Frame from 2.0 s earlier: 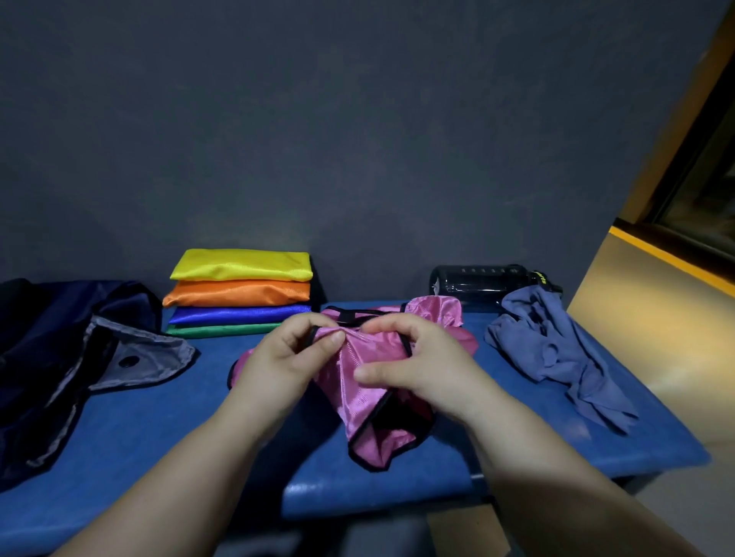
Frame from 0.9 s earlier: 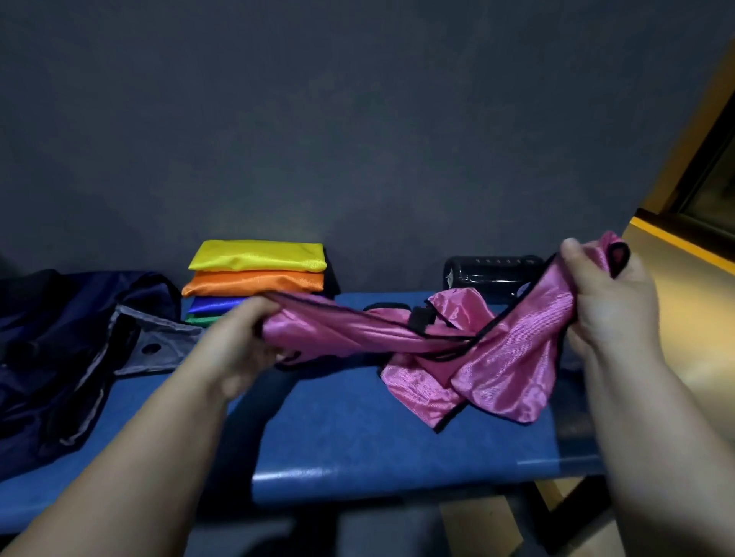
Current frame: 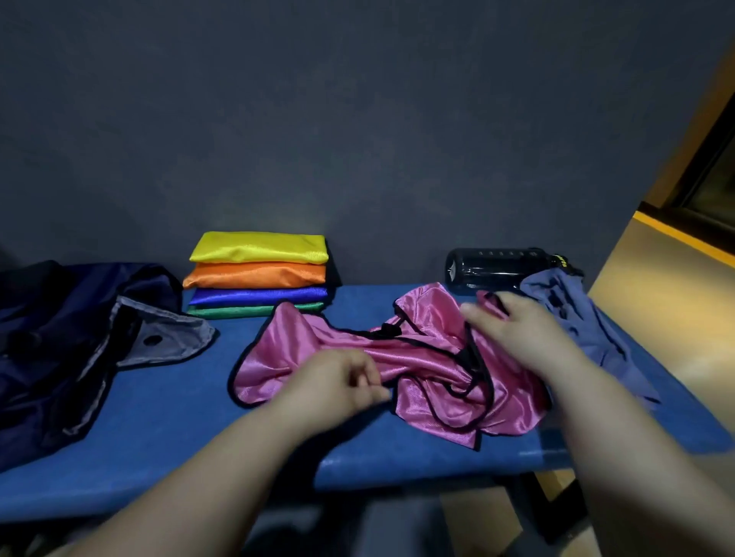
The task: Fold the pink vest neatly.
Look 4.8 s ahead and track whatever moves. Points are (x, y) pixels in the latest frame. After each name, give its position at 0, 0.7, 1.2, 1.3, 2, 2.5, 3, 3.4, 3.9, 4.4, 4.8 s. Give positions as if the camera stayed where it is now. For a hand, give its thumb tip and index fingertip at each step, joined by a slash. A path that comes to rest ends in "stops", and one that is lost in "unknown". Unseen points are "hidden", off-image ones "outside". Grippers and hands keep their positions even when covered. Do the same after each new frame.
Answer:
pink vest with black trim: (408, 362) (415, 348) (404, 358) (395, 368) (405, 362) (397, 362) (399, 363) (401, 364) stops
left hand: (392, 396)/(376, 389) (313, 307)/(312, 297) (349, 322)/(345, 317) (372, 338)/(366, 319) (366, 347)/(344, 338) (389, 341)/(390, 335) (401, 367)/(390, 351) (366, 347)/(363, 319) (350, 340)/(349, 316) (381, 335)/(354, 338) (365, 320)/(345, 325)
right hand: (457, 307)/(470, 316) (483, 303)/(478, 311) (423, 326)/(431, 310) (388, 356)/(394, 331) (417, 329)/(415, 313) (411, 334)/(415, 308) (399, 333)/(418, 308) (415, 312)/(416, 282) (411, 325)/(417, 314) (411, 325)/(424, 319) (411, 328)/(420, 299)

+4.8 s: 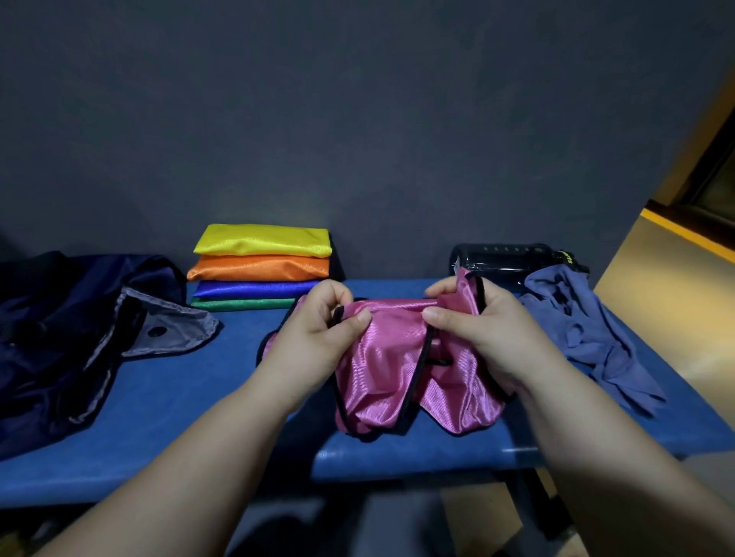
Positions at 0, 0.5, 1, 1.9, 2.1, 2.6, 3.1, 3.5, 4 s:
pink vest with black trim: (408, 358) (423, 362) (430, 334) hidden hidden hidden hidden hidden hidden
left hand: (369, 313)/(349, 317) (367, 318)/(360, 313) (276, 80)/(271, 90) unknown
right hand: (415, 321)/(424, 292) (451, 318)/(452, 293) (587, 112)/(598, 93) unknown

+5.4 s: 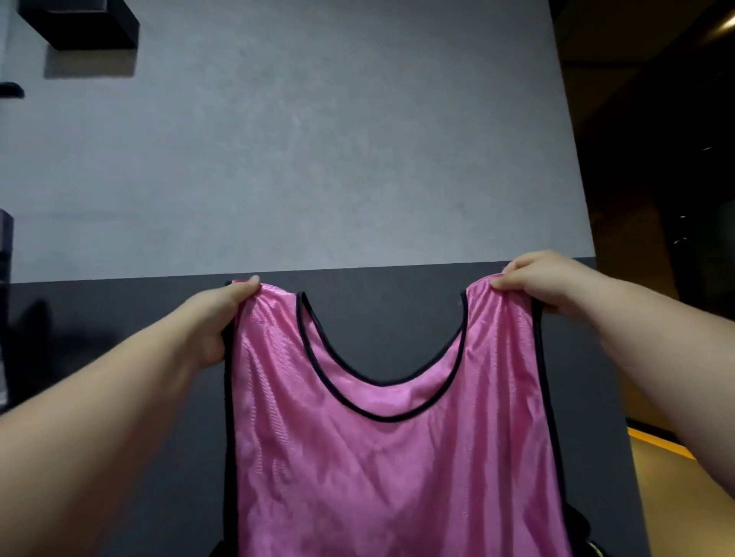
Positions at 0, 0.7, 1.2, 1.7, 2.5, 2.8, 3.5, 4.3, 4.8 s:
pink vest with black trim: (393, 459) (373, 416) (391, 400) (412, 401) (419, 414) (410, 422) (437, 431) (425, 444) (471, 430)
left hand: (268, 280)/(266, 298) (349, 271)/(370, 301) (331, 234)/(383, 272) (353, 281)/(369, 277) (356, 293)/(346, 288) (363, 303)/(354, 283) (382, 340)/(386, 342) (398, 331)/(407, 322) (425, 347)/(424, 349)
right hand: (490, 288)/(494, 288) (394, 305)/(364, 304) (341, 257)/(385, 267) (360, 282)/(379, 270) (388, 299)/(402, 280) (390, 312)/(384, 294) (389, 315)/(385, 323) (356, 273)/(404, 307) (375, 237)/(432, 251)

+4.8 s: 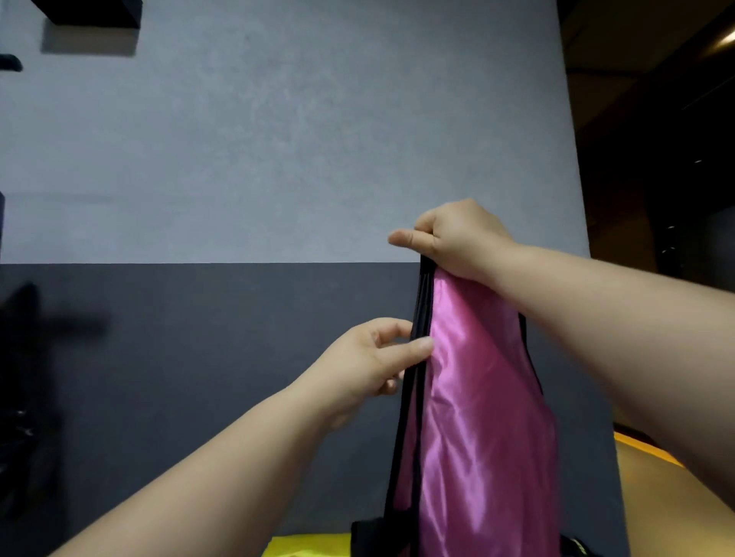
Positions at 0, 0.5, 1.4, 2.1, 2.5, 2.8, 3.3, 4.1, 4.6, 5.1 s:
pink vest with black trim: (477, 425) (493, 420) (516, 440) (471, 442) (496, 441) (494, 448) (493, 451) (498, 429) (503, 439) (500, 440)
left hand: (433, 342)/(432, 344) (439, 340)/(449, 348) (469, 418)/(468, 419) (387, 446)/(438, 446) (507, 475)/(444, 442) (449, 424)/(432, 439) (410, 428)/(441, 419) (434, 411)/(432, 426) (426, 465)/(447, 468) (425, 437)/(413, 399)
right hand: (386, 231)/(442, 248) (406, 193)/(467, 203) (418, 199)/(476, 216) (422, 223)/(474, 233) (405, 221)/(464, 230) (412, 221)/(472, 231) (419, 220)/(479, 229) (420, 211)/(483, 224) (427, 207)/(492, 220) (435, 207)/(495, 227)

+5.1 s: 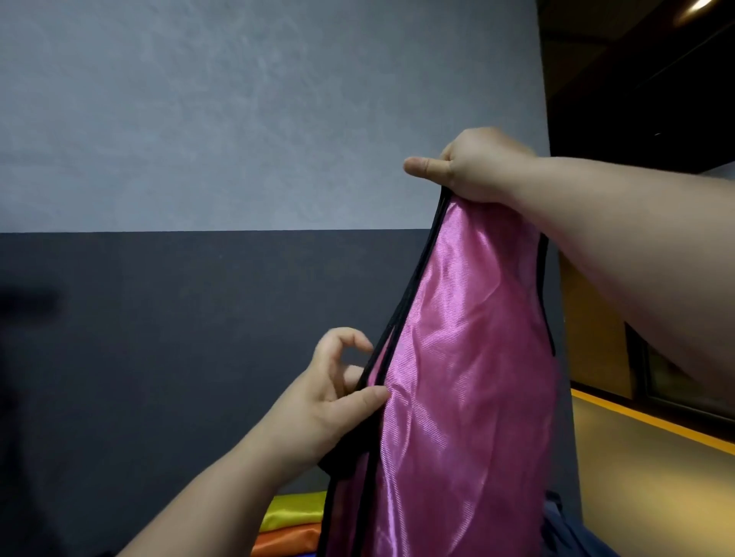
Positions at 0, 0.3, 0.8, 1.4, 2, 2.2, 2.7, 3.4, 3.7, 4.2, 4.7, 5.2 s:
pink vest with black trim: (465, 390) (455, 396) (453, 391) (389, 424) (389, 484) (391, 490) (388, 515) (342, 492) (318, 496) outside outside outside
left hand: (393, 390)/(381, 355) (382, 398)/(422, 381) (369, 399)/(400, 395) (338, 371)/(336, 377) (374, 383)/(372, 386) (377, 393)/(372, 389) (382, 410)/(353, 376) (342, 447)/(323, 411) (315, 449)/(304, 402) outside outside outside
right hand: (404, 163)/(464, 185) (402, 172)/(462, 196) (420, 174)/(477, 202) (489, 254)/(513, 301) (373, 395)/(372, 395) (375, 400)/(379, 403) (372, 394)/(376, 415) (340, 354)/(344, 371) (358, 375)/(358, 387) (462, 546)/(467, 552) outside outside

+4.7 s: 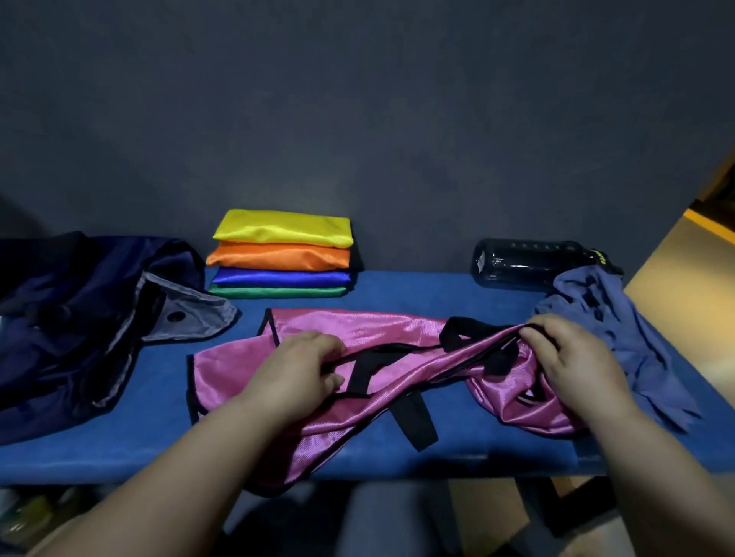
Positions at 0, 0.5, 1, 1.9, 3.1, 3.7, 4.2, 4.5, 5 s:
left hand: (343, 374)/(345, 347) (354, 351)/(351, 358) (328, 340)/(336, 331) (342, 411)/(328, 404) (270, 358)/(317, 371) (286, 378)/(280, 357) (275, 389)/(289, 391) (316, 394)/(299, 377) (353, 390)/(371, 365)
right hand: (523, 330)/(521, 333) (518, 321)/(514, 324) (521, 317)/(517, 324) (516, 319)/(513, 327) (520, 312)/(515, 321) stops

